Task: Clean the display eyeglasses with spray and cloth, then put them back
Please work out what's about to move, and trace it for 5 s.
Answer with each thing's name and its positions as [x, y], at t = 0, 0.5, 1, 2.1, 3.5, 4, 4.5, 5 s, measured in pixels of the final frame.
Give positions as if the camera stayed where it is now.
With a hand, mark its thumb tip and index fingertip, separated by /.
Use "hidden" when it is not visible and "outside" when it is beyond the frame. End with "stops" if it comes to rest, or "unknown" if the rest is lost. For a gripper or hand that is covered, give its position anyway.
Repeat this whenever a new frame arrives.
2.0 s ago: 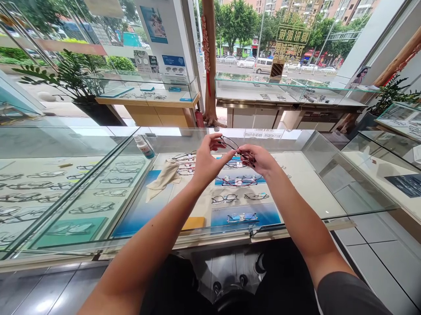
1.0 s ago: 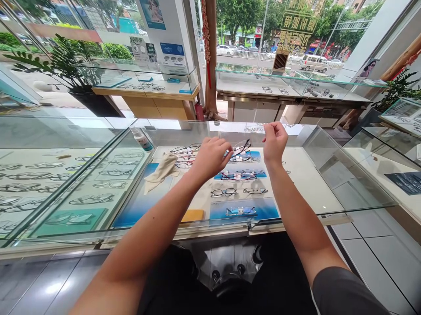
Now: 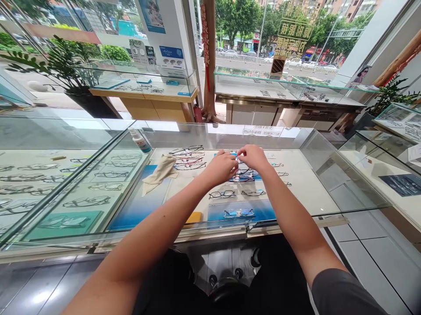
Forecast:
thin metal-framed eyeglasses: [237, 158] [230, 154] [232, 145] [231, 145] [233, 143] [235, 143] [245, 136] [245, 135]
left hand: [236, 168]/[234, 173] [218, 154]/[233, 152] [217, 148]/[228, 146] [233, 149]/[230, 150] [213, 138]/[215, 138] [225, 147]/[230, 142] [229, 151]/[226, 152] [228, 156]/[237, 156]
right hand: [240, 157]/[237, 159] [238, 157]/[236, 160] [238, 145]/[238, 148] [233, 143]/[234, 145] [238, 143]/[238, 146] [239, 142]/[240, 145] [247, 134]/[248, 137] [246, 134]/[247, 137]

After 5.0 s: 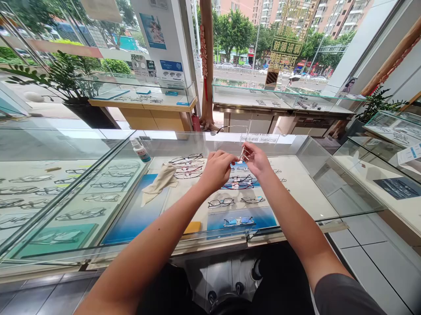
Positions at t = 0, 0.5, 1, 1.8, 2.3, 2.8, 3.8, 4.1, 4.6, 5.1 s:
thin metal-framed eyeglasses: [245, 144] [232, 147] [230, 154] [248, 149] [247, 148] [247, 143] [226, 149] [227, 149] [236, 147] [242, 145]
small spray bottle: [140, 150] [140, 150] [140, 150] [140, 150] [140, 150] [126, 138] [208, 151] [208, 151] [209, 150] [189, 138]
left hand: [228, 164]/[237, 163] [229, 153]/[226, 159] [220, 147]/[213, 153] [148, 135]/[146, 125] [133, 145]/[113, 137] [144, 131]/[141, 137] [214, 139]/[212, 161] [215, 141]/[210, 161] [217, 143]/[208, 163] [199, 134]/[198, 146]
right hand: [245, 143]/[246, 145] [242, 141]/[241, 147] [235, 155]/[235, 162] [251, 148]/[251, 151] [252, 147]/[252, 150] [249, 142]/[249, 145] [225, 155]/[226, 160] [226, 155]/[225, 160] [233, 147]/[233, 152] [239, 144]/[238, 147]

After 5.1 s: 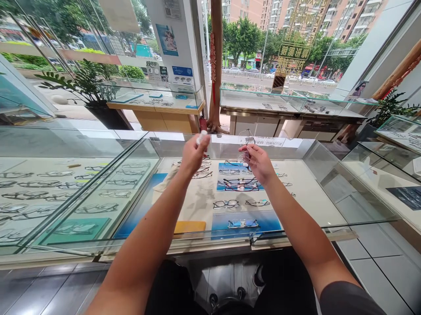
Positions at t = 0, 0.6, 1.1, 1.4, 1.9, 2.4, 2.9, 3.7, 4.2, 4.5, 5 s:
thin metal-framed eyeglasses: [249, 148] [248, 150] [249, 150] [248, 149] [249, 149] [248, 148] [240, 148] [234, 153] stops
small spray bottle: [201, 140] [150, 142] [151, 145] [153, 147] [158, 152] stops
beige cleaning cloth: [167, 181] [167, 181] [167, 181] [167, 181] [170, 178] [179, 170] [211, 163] [219, 164] [223, 162] [230, 164] [228, 155]
left hand: [208, 137]/[206, 148] [159, 146]/[154, 146] [165, 150]/[151, 147] [158, 142]/[146, 123] [174, 166]/[179, 163] [184, 155]/[177, 155] [221, 143]/[216, 146] [230, 149]/[217, 145] [229, 147]/[210, 157] [231, 145]/[231, 160] [225, 142]/[230, 148]
right hand: [246, 146]/[244, 150] [247, 146]/[246, 149] [247, 146]/[246, 150] [248, 146]/[247, 150] [247, 146]/[247, 150] [247, 146]/[247, 150] [241, 151]/[242, 156] [236, 157]/[235, 164] [235, 159]/[234, 164] [234, 160]/[232, 165] [233, 160]/[235, 163]

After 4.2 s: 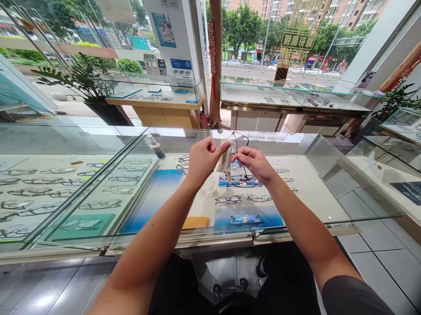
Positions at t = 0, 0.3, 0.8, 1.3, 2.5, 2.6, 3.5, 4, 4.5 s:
thin metal-framed eyeglasses: [237, 151] [235, 152] [234, 151] [234, 151] [230, 150] [230, 151] [241, 151] [241, 150] [228, 148]
beige cleaning cloth: [224, 158] [233, 160] [232, 150] [235, 149] [231, 153] [230, 154] [239, 163] [239, 158] [221, 162]
left hand: [231, 142]/[211, 153] [233, 140]/[232, 156] [227, 137]/[231, 143] [235, 151]/[236, 146] [231, 140]/[229, 149] [227, 135]/[227, 150] [242, 151]/[242, 163] [246, 160]/[243, 154] [221, 131]/[222, 151]
right hand: [237, 155]/[236, 161] [236, 156]/[234, 161] [235, 156]/[237, 159] [233, 160]/[232, 161] [228, 163]/[228, 164] [228, 163]/[227, 164] [242, 145]/[240, 148] [244, 143]/[241, 146] [231, 161]/[231, 159]

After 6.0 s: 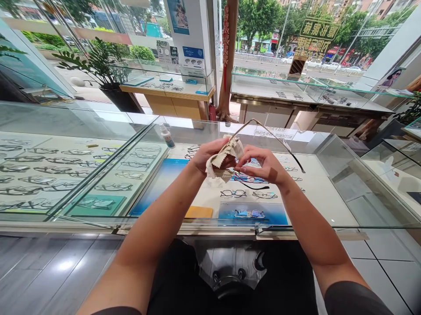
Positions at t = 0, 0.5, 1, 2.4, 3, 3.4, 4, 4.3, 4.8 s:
thin metal-framed eyeglasses: [238, 149] [242, 147] [246, 148] [251, 144] [251, 144] [248, 143] [245, 143] [244, 141] [251, 141]
beige cleaning cloth: [224, 162] [231, 158] [236, 159] [247, 154] [248, 155] [242, 154] [238, 157] [238, 157] [244, 151]
left hand: [233, 133]/[224, 153] [239, 140]/[237, 159] [245, 143]/[241, 160] [253, 149]/[248, 151] [251, 145]/[247, 153] [249, 142]/[242, 149] [243, 136]/[243, 152] [240, 132]/[242, 149] [253, 144]/[249, 147]
right hand: [237, 171]/[239, 171] [239, 162]/[241, 165] [241, 158]/[244, 160] [239, 159]/[244, 159] [238, 160]/[240, 154] [244, 160]/[242, 159] [242, 159]/[241, 160] [241, 158]/[243, 160] [250, 142]/[249, 144]

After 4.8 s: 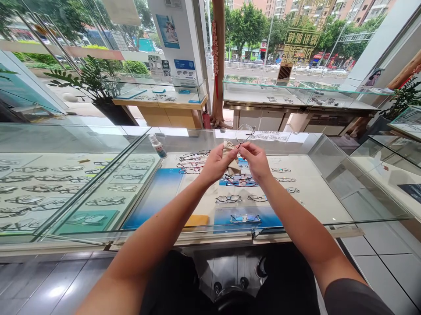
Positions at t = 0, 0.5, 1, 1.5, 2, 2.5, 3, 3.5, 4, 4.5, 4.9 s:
thin metal-framed eyeglasses: [239, 147] [253, 138] [247, 143] [259, 135] [254, 139] [249, 144] [242, 154] [231, 142] [227, 137] [233, 135] [233, 136]
beige cleaning cloth: [230, 157] [231, 152] [237, 156] [214, 165] [200, 197] stops
left hand: [239, 149]/[237, 153] [224, 136]/[229, 145] [240, 152]/[244, 163] [221, 157]/[216, 167] [196, 151]/[205, 147] [215, 148]/[223, 149] [241, 162]/[233, 134] [233, 148]/[218, 130] [223, 140]/[204, 128] [223, 142]/[209, 132] [225, 143]/[209, 136]
right hand: [237, 147]/[237, 149] [249, 139]/[248, 139] [242, 145]/[241, 150] [257, 133]/[256, 138] [250, 141]/[249, 145] [249, 145]/[250, 150] [246, 155]/[248, 162] [263, 133]/[248, 134] [242, 145]/[249, 134] [246, 143]/[253, 130] [247, 142]/[253, 128]

